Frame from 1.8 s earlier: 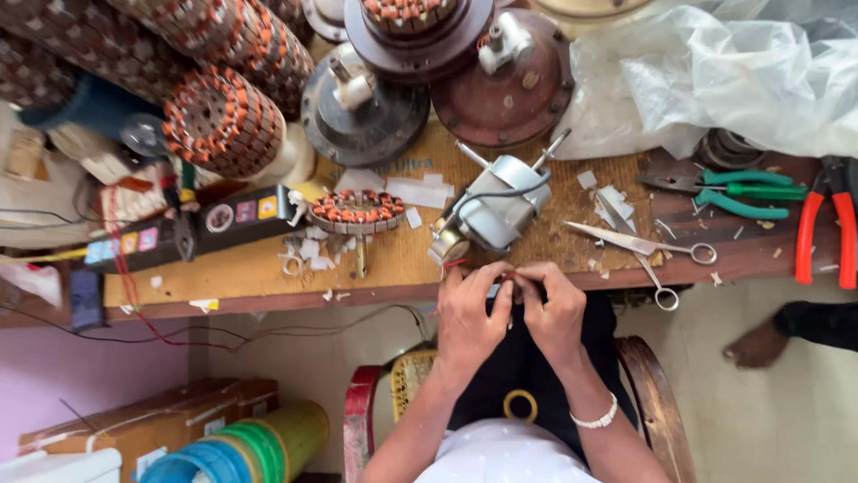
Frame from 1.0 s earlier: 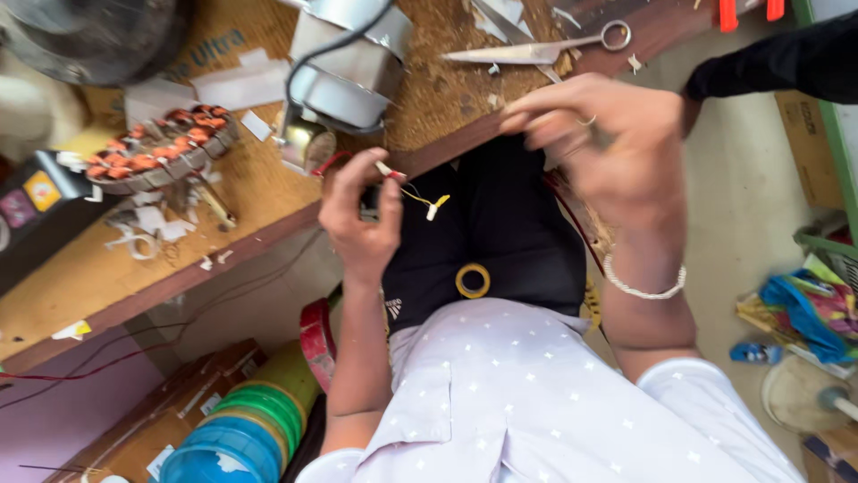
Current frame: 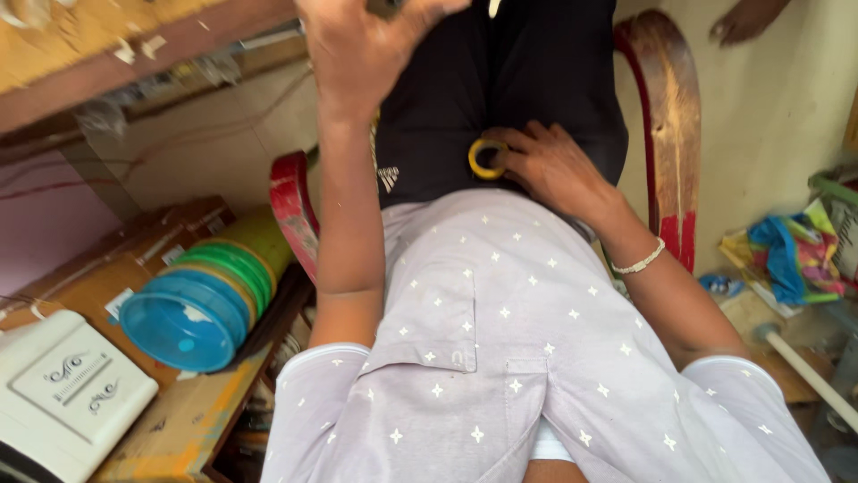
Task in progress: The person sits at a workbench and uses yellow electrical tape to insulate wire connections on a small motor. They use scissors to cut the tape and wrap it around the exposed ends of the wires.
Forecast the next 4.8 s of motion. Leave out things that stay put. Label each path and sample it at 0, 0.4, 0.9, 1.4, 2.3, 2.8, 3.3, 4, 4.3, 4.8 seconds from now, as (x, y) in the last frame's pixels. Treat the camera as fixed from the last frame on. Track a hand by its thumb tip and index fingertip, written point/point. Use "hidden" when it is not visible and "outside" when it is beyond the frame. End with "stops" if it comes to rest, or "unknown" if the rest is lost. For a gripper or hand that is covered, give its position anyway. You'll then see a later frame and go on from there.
yellow electrical tape roll: (488, 158) (612, 1) outside outside outside (441, 68) (636, 27) outside (550, 2) outside
right hand: (506, 175)/(494, 159) (606, 45)/(589, 26) outside outside (568, 21)/outside (480, 96)/(471, 61) (671, 81)/(621, 56) (520, 24)/outside (506, 33)/outside outside

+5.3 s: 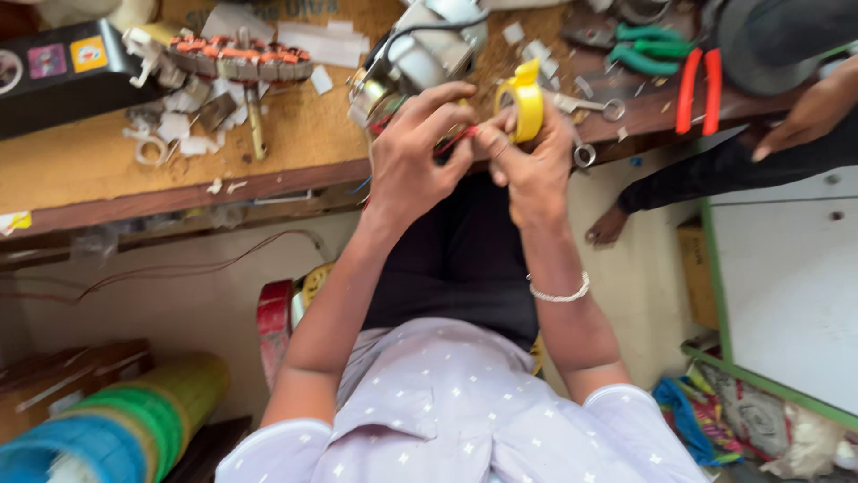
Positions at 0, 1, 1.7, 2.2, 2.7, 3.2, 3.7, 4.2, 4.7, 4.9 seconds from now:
yellow electrical tape roll: (520, 107) (512, 119) (519, 103) (519, 104) (492, 115) (493, 119) (480, 169) (504, 116) (472, 128) (480, 139)
bundle of thin colored wires with capacitor: (463, 134) (443, 144) (449, 139) (448, 140) (467, 145) (457, 136) (442, 143) (454, 147) (437, 145) (448, 153)
left hand: (469, 140)/(472, 118) (460, 156)/(458, 138) (468, 147)/(460, 126) (464, 150)/(460, 130) (472, 155)/(444, 92) (465, 145)/(462, 128) (464, 138)/(462, 129) (475, 147)/(473, 134) (455, 150)/(436, 106) (457, 146)/(455, 134)
right hand: (483, 131)/(509, 123) (479, 133)/(508, 132) (480, 118)/(512, 122) (484, 124)/(504, 116) (487, 139)/(495, 112) (489, 148)/(496, 122) (465, 204)/(480, 165) (493, 127)/(484, 111) (474, 169)/(473, 145) (471, 176)/(479, 152)

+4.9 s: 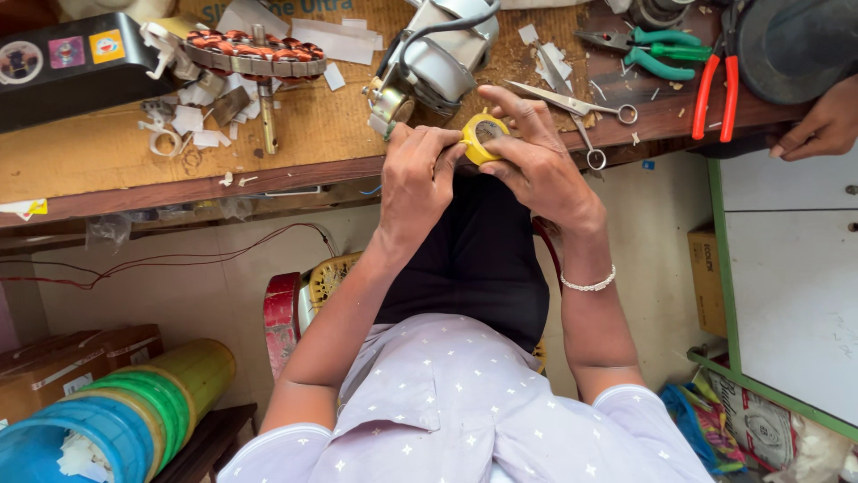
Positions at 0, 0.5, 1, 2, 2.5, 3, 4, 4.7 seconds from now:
yellow electrical tape roll: (485, 138) (478, 157) (478, 121) (465, 166) (471, 129) (466, 145) (468, 144) (456, 146)
bundle of thin colored wires with capacitor: (452, 154) (454, 154) (456, 155) (446, 159) (441, 161) (436, 160) (427, 158) (420, 145)
left hand: (462, 145)/(459, 134) (464, 134)/(461, 123) (463, 158)/(470, 141) (449, 140)/(450, 132) (458, 160)/(446, 140) (437, 146)/(425, 95) (447, 161)/(426, 138) (440, 156)/(440, 124)
right hand: (476, 176)/(483, 152) (467, 203)/(478, 171) (499, 132)/(486, 120) (466, 218)/(464, 174) (481, 161)/(481, 143) (456, 171)/(469, 155) (491, 141)/(473, 130) (461, 181)/(455, 158)

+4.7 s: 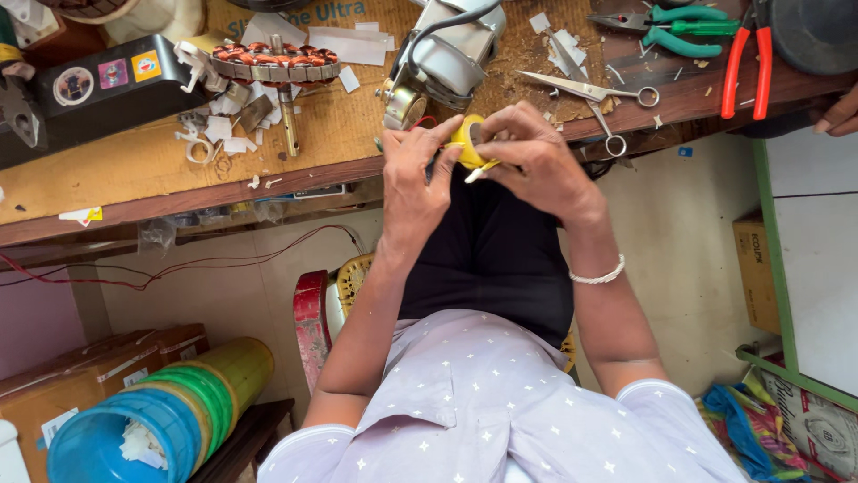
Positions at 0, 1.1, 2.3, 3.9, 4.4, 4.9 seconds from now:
yellow electrical tape roll: (475, 141) (467, 151) hidden (481, 104) stops
steel scissors: (591, 93) (605, 102) (570, 115) hidden (625, 56) (625, 56)
bundle of thin colored wires with capacitor: (440, 141) (438, 168) (473, 148) (442, 118) (439, 158) (427, 168)
left hand: (459, 151)/(458, 120) (468, 177)/(450, 164) (465, 132)/(480, 125) (469, 123)/(473, 106) (441, 163)/(447, 155) (424, 202)/(425, 192)
right hand: (481, 176)/(474, 153) (625, 155)/(644, 105) (650, 133)/(630, 87) unknown

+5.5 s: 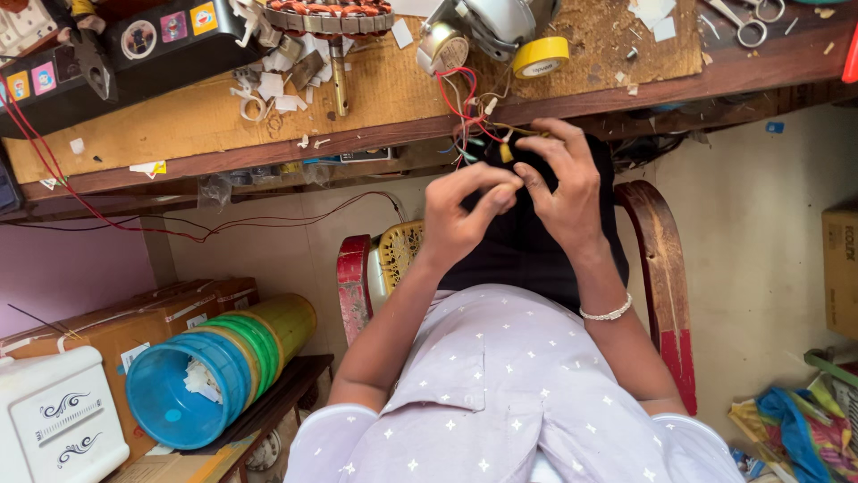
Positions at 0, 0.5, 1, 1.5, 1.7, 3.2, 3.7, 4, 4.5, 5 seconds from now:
small silver motor: (503, 17) (503, 17) (503, 17) (503, 17) (503, 17) hidden hidden (514, 33) (510, 22) (511, 9)
bundle of thin colored wires with capacitor: (483, 127) (478, 124) (473, 124) (473, 124) (473, 124) (473, 124) (490, 130) (499, 138) (481, 155) (481, 155)
left hand: (510, 187)/(514, 182) (478, 148)/(453, 98) (418, 45)/outside outside outside/(379, 11) unknown
right hand: (518, 163)/(525, 136) (541, 206)/(537, 197) (573, 207)/(568, 200) (565, 214)/(559, 209) (570, 209)/(564, 203) (542, 157)/(538, 153) (512, 150)/(496, 143) (524, 165)/(515, 156) (501, 53)/outside (498, 89)/outside

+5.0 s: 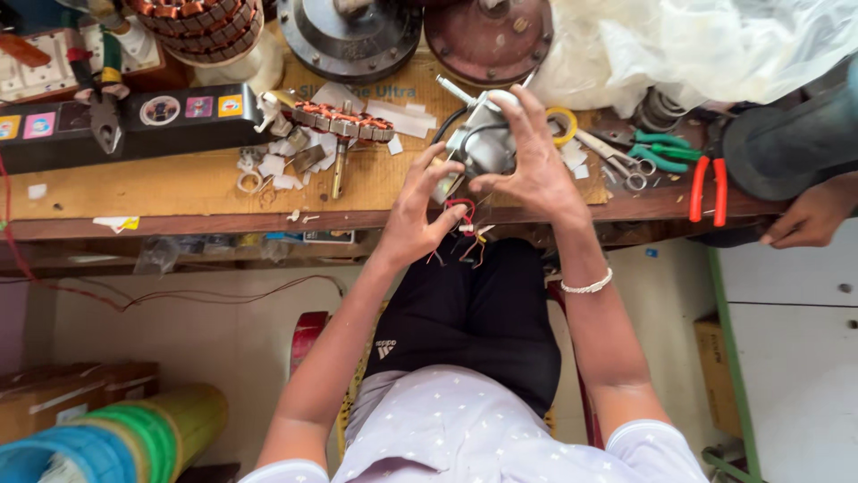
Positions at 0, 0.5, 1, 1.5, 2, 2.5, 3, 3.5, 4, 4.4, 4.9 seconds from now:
small silver motor: (488, 138) (466, 154) (478, 143) stops
bundle of thin colored wires with capacitor: (468, 233) (468, 233) (468, 233) (468, 233) (516, 226) (544, 220) (523, 222) (499, 226) (507, 224) (518, 235) (534, 242)
left hand: (462, 212)/(458, 170) (443, 194)/(424, 150) (429, 257)/(428, 232) (388, 303)/(387, 292) (539, 274)/(556, 251) (520, 211)/(519, 202) (457, 190)/(457, 182) (436, 254)/(440, 245) (482, 254)/(499, 237) (475, 225)/(524, 195) (515, 215)/(507, 197)
right hand: (473, 191)/(495, 101) (499, 193)/(462, 130) (518, 181)/(468, 116) (561, 189)/(566, 168) (538, 264)/(533, 259) (527, 283)/(520, 279) (536, 273)/(532, 268) (505, 243)/(511, 233) (517, 245)/(520, 233) (509, 252)/(499, 238) (530, 254)/(526, 237)

